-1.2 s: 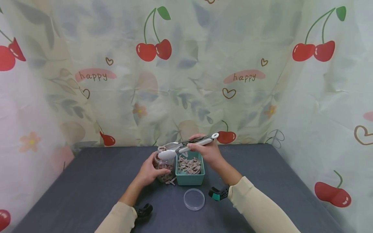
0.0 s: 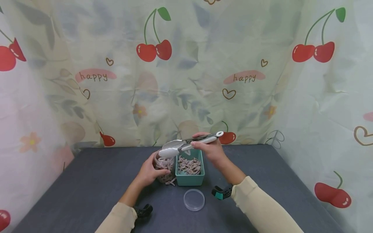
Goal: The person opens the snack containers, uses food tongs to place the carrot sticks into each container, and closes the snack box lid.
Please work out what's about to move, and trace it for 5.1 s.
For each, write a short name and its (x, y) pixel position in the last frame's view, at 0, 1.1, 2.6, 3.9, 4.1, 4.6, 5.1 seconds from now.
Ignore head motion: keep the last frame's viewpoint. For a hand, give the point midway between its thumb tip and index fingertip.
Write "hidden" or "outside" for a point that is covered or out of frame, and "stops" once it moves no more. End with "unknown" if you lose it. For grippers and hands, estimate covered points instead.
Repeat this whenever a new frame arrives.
white and steel food tongs: (189, 144) (208, 146) (203, 156) (202, 156) (201, 155) stops
right hand: (192, 139) (210, 142) (204, 151) (203, 150) (202, 149) stops

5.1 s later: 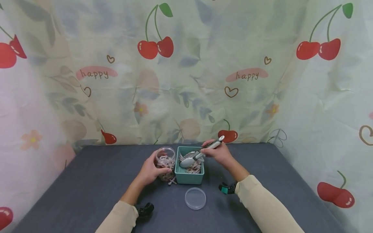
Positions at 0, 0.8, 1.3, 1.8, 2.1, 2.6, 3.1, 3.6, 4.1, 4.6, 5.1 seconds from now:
white and steel food tongs: (202, 151) (208, 143) (206, 137) (195, 137) (191, 142) (191, 142) (197, 139) (207, 139) (212, 145) stops
bunch of pale snack sticks: (182, 159) (185, 148) (179, 138) (167, 140) (164, 147) hidden hidden hidden hidden hidden hidden
right hand: (201, 147) (207, 140) (206, 133) (196, 133) (192, 136) (193, 137) (199, 134) (209, 134) (212, 140) stops

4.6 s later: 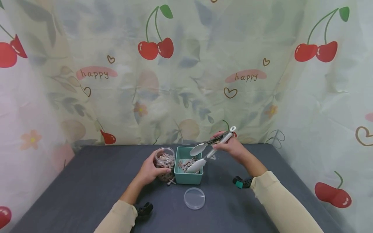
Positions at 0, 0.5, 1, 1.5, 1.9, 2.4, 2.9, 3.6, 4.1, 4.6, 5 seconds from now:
white and steel food tongs: (212, 146) (210, 145) (207, 145) (204, 147) (205, 147) (206, 148) (206, 150) (206, 151) (209, 149) (210, 141) (206, 136)
bunch of pale snack sticks: hidden hidden hidden hidden hidden hidden hidden (184, 161) (184, 158) (183, 149) (177, 143)
right hand: (213, 141) (210, 140) (205, 142) (203, 142) (204, 141) (205, 144) (204, 147) (205, 147) (208, 145) (210, 137) (206, 132)

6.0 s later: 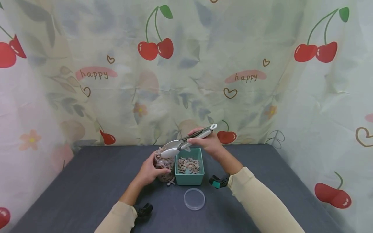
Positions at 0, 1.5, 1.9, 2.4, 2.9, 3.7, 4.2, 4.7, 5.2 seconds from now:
white and steel food tongs: (188, 140) (204, 135) (209, 139) (209, 148) (203, 155) (202, 155) (200, 153) (200, 152) (204, 150)
right hand: (188, 136) (206, 130) (210, 134) (209, 144) (204, 148) (202, 149) (201, 147) (200, 148) (203, 145)

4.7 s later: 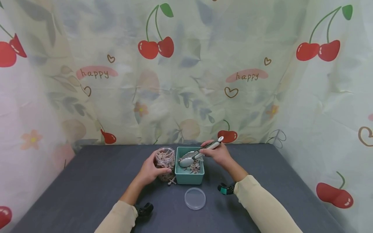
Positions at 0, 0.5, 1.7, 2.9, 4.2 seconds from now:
white and steel food tongs: (201, 151) (204, 149) (198, 135) (185, 141) (191, 137)
bunch of pale snack sticks: (181, 161) (181, 158) (169, 140) (161, 153) hidden
right hand: (201, 147) (203, 145) (197, 131) (184, 137) (192, 132)

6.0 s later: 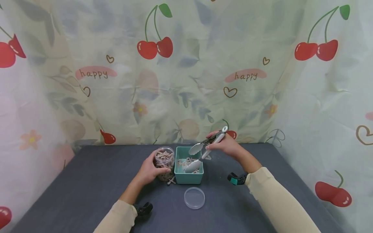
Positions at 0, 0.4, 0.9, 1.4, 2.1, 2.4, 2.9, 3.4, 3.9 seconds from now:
white and steel food tongs: (206, 146) (205, 146) (204, 147) (205, 147) (207, 146) (208, 141) (206, 134) (198, 131) (191, 134)
right hand: (206, 142) (204, 143) (203, 143) (204, 142) (207, 140) (208, 137) (205, 130) (198, 127) (192, 129)

